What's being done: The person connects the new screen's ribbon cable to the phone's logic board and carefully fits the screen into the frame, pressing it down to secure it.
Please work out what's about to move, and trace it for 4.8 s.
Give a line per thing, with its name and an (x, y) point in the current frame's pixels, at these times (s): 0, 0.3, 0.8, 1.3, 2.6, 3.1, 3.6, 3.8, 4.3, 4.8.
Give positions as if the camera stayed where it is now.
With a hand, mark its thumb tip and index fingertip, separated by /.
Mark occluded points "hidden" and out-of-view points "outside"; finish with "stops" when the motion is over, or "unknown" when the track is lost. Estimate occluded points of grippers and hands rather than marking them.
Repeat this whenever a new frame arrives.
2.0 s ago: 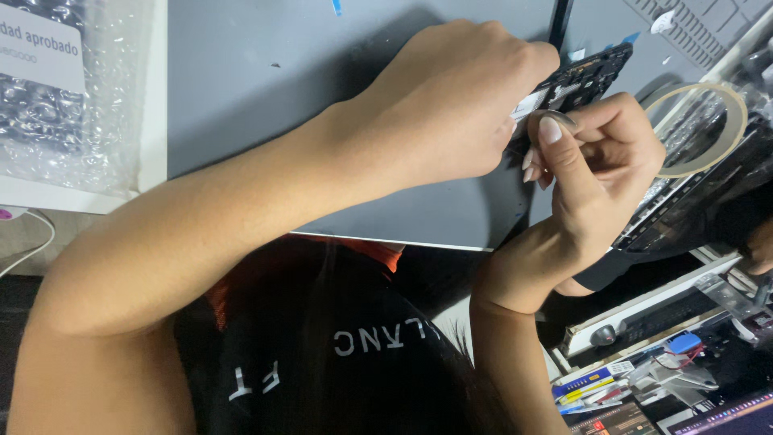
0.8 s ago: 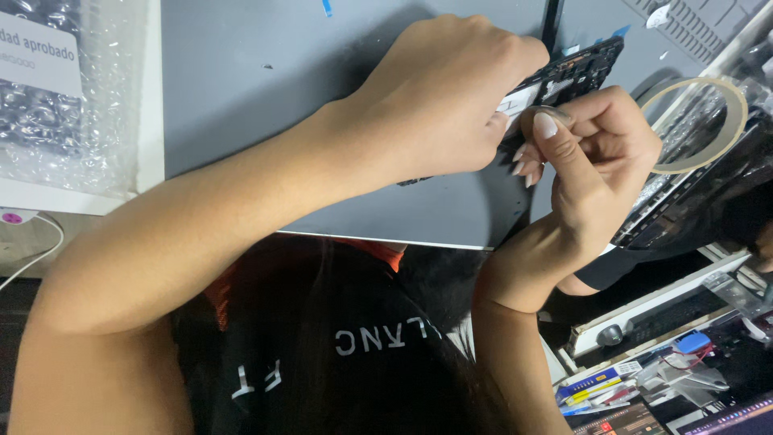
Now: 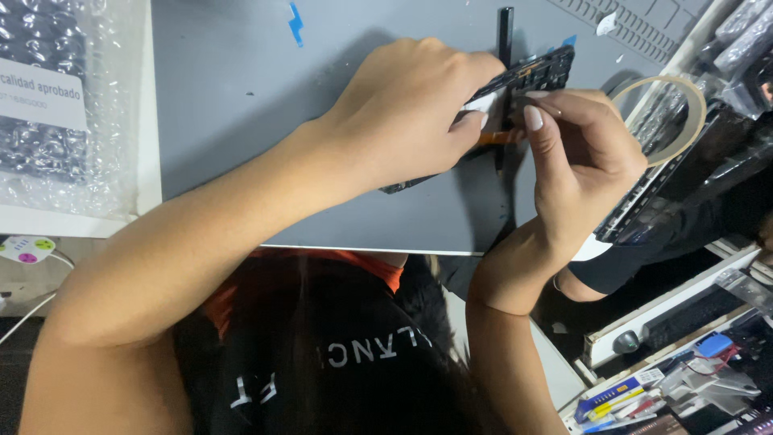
black phone frame with orange ribbon cable: (483, 118) (488, 126) (484, 131) (484, 134) (478, 138) (465, 147) stops
thin round metal pry tool: (533, 106) (524, 107) (522, 101) (524, 102) (519, 111) (501, 118) (498, 115) (499, 117) (501, 120) (494, 121)
left hand: (470, 114)/(462, 107) (465, 121)/(472, 109) (464, 120)/(469, 109) (471, 119)/(469, 110) (469, 125)/(471, 109) (454, 133)/(450, 122) (446, 131)/(444, 123) (447, 131)/(445, 122) (451, 132)/(451, 125) (470, 131)/(450, 124)
right hand: (528, 108)/(534, 103) (526, 100)/(545, 103) (528, 88)/(533, 103) (527, 90)/(527, 101) (530, 106)/(525, 114) (515, 114)/(509, 119) (508, 111)/(505, 118) (506, 109)/(505, 118) (509, 114)/(533, 114) (502, 113)/(520, 121)

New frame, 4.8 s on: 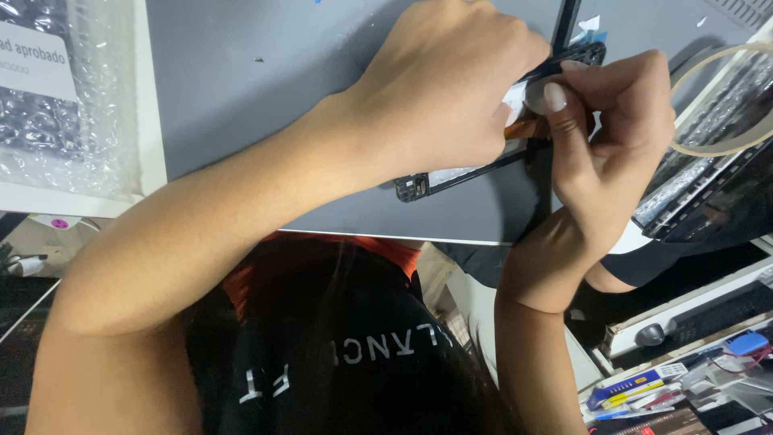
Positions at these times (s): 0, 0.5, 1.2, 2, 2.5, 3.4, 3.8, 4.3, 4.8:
black phone frame with orange ribbon cable: (505, 126) (506, 130) (491, 142) (484, 136) (477, 135) (486, 151) (488, 159) stops
thin round metal pry tool: (543, 94) (545, 97) (567, 97) (623, 61) (587, 44) hidden hidden (603, 82) (595, 127)
left hand: (512, 105)/(489, 96) (503, 106)/(490, 92) (491, 111)/(512, 54) (460, 125)/(471, 113) (478, 94)/(483, 101) (437, 181)/(441, 185) (434, 176)/(427, 188) (382, 124)/(387, 113) (361, 73)/(411, 66)
right hand: (556, 84)/(576, 94) (562, 81)/(575, 94) (574, 88)/(586, 77) (647, 55)/(639, 43) (609, 52)/(600, 30) (599, 58)/(582, 47) (598, 60)/(583, 56) (634, 86)/(623, 74) (628, 124)/(626, 119)

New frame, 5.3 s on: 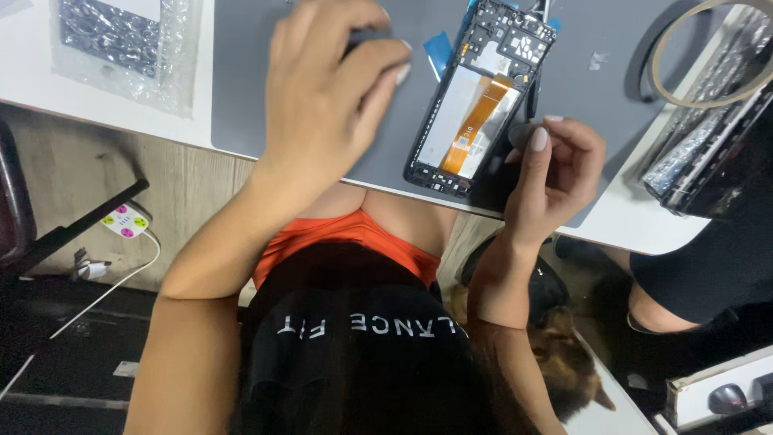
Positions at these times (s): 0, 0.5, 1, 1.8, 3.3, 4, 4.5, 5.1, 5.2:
black phone frame with orange ribbon cable: (479, 100) (495, 94) (495, 95) (485, 99) (462, 106) (447, 118) (425, 130) (438, 120) (435, 119)
thin round metal pry tool: (525, 135) (521, 136) (515, 135) (526, 148) (419, 201) (505, 195) (503, 177) (494, 170) (492, 165)
left hand: (399, 59)/(400, 57) (458, 98)/(455, 111) (459, 100)/(458, 107) (488, 113)/(474, 99) (411, 234)/(419, 230) (441, 170)/(460, 80) (411, 163)/(427, 120) (468, 136)/(481, 118) (466, 115)/(492, 114)
right hand: (548, 134)/(554, 128) (540, 131)/(545, 129) (530, 130)/(536, 128) (530, 148)/(549, 138) (426, 204)/(436, 192) (510, 198)/(527, 190) (506, 177)/(513, 182) (503, 175)/(496, 174) (500, 168)/(494, 168)

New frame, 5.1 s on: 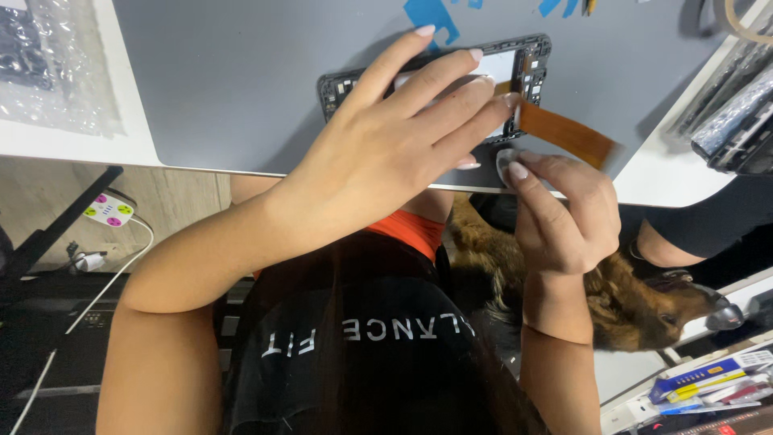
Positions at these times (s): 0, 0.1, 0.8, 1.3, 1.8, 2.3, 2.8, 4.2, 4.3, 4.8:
black phone frame with orange ribbon cable: (435, 99) (431, 101) (424, 110) (427, 113) (426, 117) (429, 116) (427, 116) (449, 119) (440, 125) (465, 120)
thin round metal pry tool: (510, 163) (507, 156) (481, 141) (468, 152) (461, 160) (459, 154) (457, 150) (462, 145) stops
left hand: (476, 123)/(493, 101) (473, 100)/(508, 99) (464, 80)/(472, 83) (455, 114)/(500, 83) (449, 134)/(490, 107) (441, 165)/(522, 90) (440, 167)/(506, 89) (438, 147)/(441, 125) (437, 115)/(430, 139) (453, 179)/(511, 49)
right hand: (522, 169)/(513, 168) (518, 158)/(510, 160) (493, 148)/(486, 143) (484, 155)/(472, 143) (481, 160)/(466, 152) (476, 162)/(464, 149) (477, 160)/(462, 147) (476, 168)/(465, 156) (480, 174)/(466, 162) (477, 163)/(468, 155)

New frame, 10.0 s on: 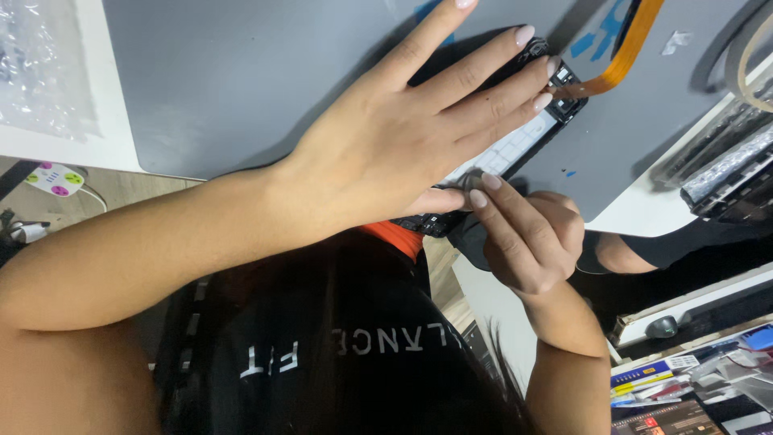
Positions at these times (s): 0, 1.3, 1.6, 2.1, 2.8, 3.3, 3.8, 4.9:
black phone frame with orange ribbon cable: (487, 139) (489, 135) (484, 137) (484, 140) (480, 147) (477, 151) (484, 161) (474, 171)
left hand: (463, 196)/(552, 92) (456, 204)/(557, 86) (460, 206)/(553, 85) (459, 207)/(552, 91) (462, 213)/(550, 95) (463, 216)/(547, 102) (461, 212)/(542, 116) (461, 212)/(545, 122)
right hand: (488, 208)/(480, 189) (510, 142)/(512, 155) (530, 120)/(538, 129) (506, 147)/(513, 151) (518, 138)/(524, 146) (507, 150)/(521, 148) (499, 150)/(523, 161) (497, 135)/(519, 147)

